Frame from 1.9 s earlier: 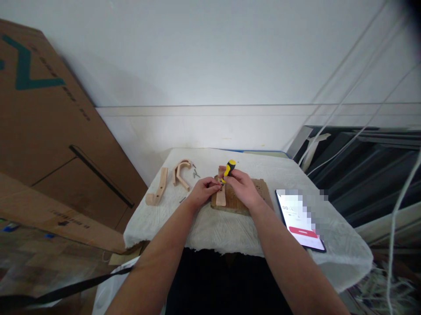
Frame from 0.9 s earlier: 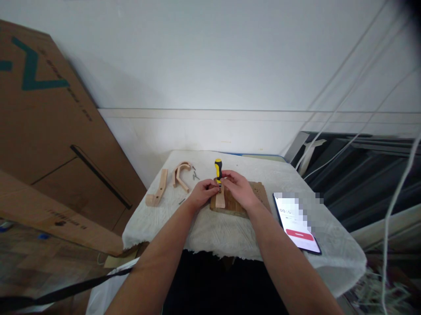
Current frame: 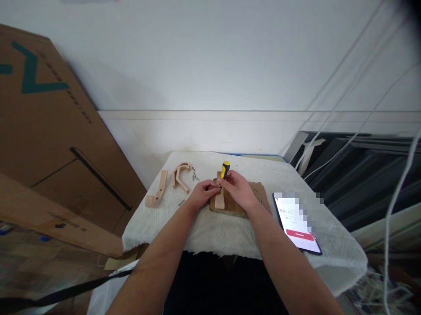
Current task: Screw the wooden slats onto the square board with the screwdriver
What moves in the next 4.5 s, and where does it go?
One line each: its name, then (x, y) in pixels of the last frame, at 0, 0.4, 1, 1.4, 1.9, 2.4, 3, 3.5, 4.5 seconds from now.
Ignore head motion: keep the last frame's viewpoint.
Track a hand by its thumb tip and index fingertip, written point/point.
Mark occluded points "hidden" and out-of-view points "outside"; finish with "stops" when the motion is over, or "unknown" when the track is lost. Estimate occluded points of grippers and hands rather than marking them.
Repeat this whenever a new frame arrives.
yellow and black screwdriver: (224, 171) (223, 172) (226, 172) (226, 170) (225, 173) (226, 172) (224, 171) (221, 171) (210, 181)
left hand: (222, 191)/(218, 190) (222, 190)/(218, 190) (222, 190)/(218, 190) (222, 190)/(218, 190) (222, 191)/(218, 190) (222, 190)/(217, 190) (222, 190)/(217, 190) (221, 190)/(217, 190) (210, 184)/(209, 179)

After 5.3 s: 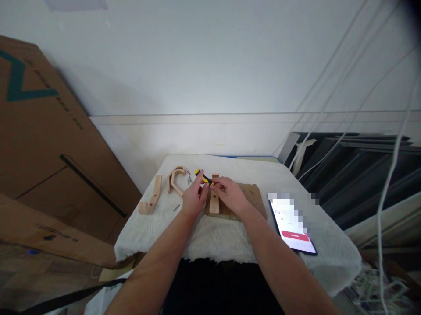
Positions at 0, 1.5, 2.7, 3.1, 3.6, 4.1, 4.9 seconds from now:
yellow and black screwdriver: (205, 179) (218, 176) (216, 178) (217, 174) stops
left hand: (208, 185)/(201, 172) (212, 190)/(212, 191) stops
right hand: (212, 186)/(208, 182) (216, 188)/(213, 185) (211, 188)/(216, 186) (215, 183)/(212, 183) (212, 185)/(216, 184) (217, 183)/(213, 180) (214, 185)/(217, 179)

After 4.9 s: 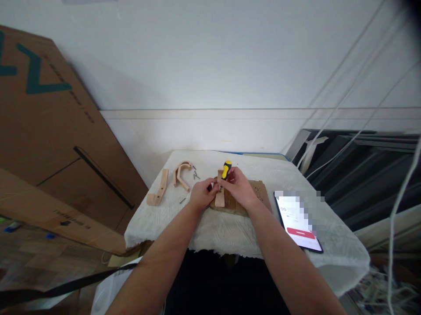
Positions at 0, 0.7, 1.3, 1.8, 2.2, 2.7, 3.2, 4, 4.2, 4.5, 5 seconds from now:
yellow and black screwdriver: (226, 171) (223, 169) (222, 169) (226, 173) (227, 172) (229, 173) (225, 173) (227, 171) (231, 168) (242, 166) (237, 163)
left hand: (218, 185)/(218, 185) (218, 185)/(218, 185) (218, 185)/(218, 185) (219, 185)/(218, 186) (218, 186)/(218, 186) (218, 185)/(218, 186) (218, 185)/(219, 184) (218, 184)/(218, 185) (218, 185)/(218, 182) (218, 185)/(220, 180) (192, 166)/(196, 165)
right hand: (220, 180)/(224, 174) (219, 179)/(221, 177) (219, 180)/(221, 178) (219, 181)/(225, 180) (220, 180)/(218, 177) (220, 180)/(219, 180) (219, 180)/(221, 185) (218, 179)/(225, 186) (223, 174)/(229, 184) (237, 167)/(236, 178) (230, 167)/(226, 175)

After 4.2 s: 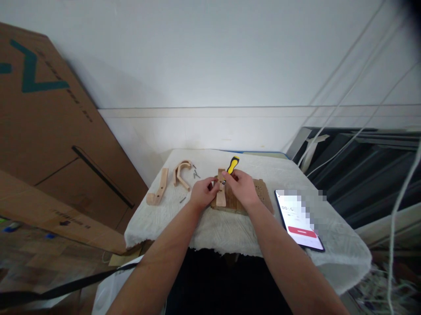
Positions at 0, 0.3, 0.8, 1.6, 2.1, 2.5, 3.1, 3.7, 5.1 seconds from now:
yellow and black screwdriver: (232, 167) (244, 165) (238, 161) (158, 187) (162, 181) (287, 156) (250, 179) (247, 173) (253, 173)
curved wooden slat with two holes: (160, 189) (160, 189) (160, 189) (155, 194) (169, 168) (239, 174) (237, 191) (234, 188) (234, 193)
left hand: (219, 184)/(219, 181) (219, 184)/(220, 180) (192, 165)/(196, 164) (151, 193)/(152, 198) (156, 183)/(160, 186) (217, 173)/(220, 163) (237, 167)/(245, 163) (226, 166)/(232, 162) (217, 178)/(228, 182)
right hand: (224, 173)/(230, 183) (238, 166)/(237, 177) (231, 166)/(227, 174) (150, 195)/(152, 198) (154, 190)/(152, 185) (268, 157)/(265, 158) (240, 190)/(243, 187) (239, 185)/(242, 182) (246, 182)/(244, 179)

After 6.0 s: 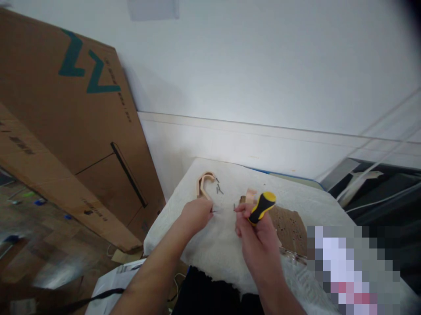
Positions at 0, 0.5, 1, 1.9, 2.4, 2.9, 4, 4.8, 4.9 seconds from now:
yellow and black screwdriver: (261, 208) (362, 174) (311, 178) (296, 184) (277, 185) (275, 185) (276, 185) (284, 187) (284, 189)
left hand: (214, 212)/(211, 214) (236, 203)/(235, 206) (269, 200)/(266, 204) (264, 200)/(266, 201) (264, 203)/(266, 203) (264, 201)/(266, 202) (266, 207)/(267, 206) (265, 206)/(264, 209) (265, 206)/(264, 209)
right hand: (239, 214)/(241, 214) (321, 179)/(331, 183) (294, 180)/(296, 187) (279, 193)/(282, 187) (266, 198)/(269, 193) (268, 197)/(269, 191) (268, 197)/(271, 190) (273, 192)/(272, 196) (273, 192)/(272, 196)

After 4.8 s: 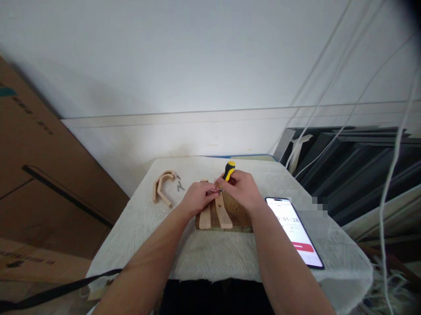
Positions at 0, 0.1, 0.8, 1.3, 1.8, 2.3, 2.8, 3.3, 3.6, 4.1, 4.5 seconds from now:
right hand: (219, 179)/(221, 184) (219, 180)/(221, 183) (216, 180)/(214, 173) (220, 176)/(217, 173) (221, 177)/(217, 173) (220, 177)/(222, 170) (219, 177)/(222, 173) (223, 174)/(220, 170) (220, 175)/(221, 173) (222, 173)/(223, 174) (223, 172)/(223, 171)

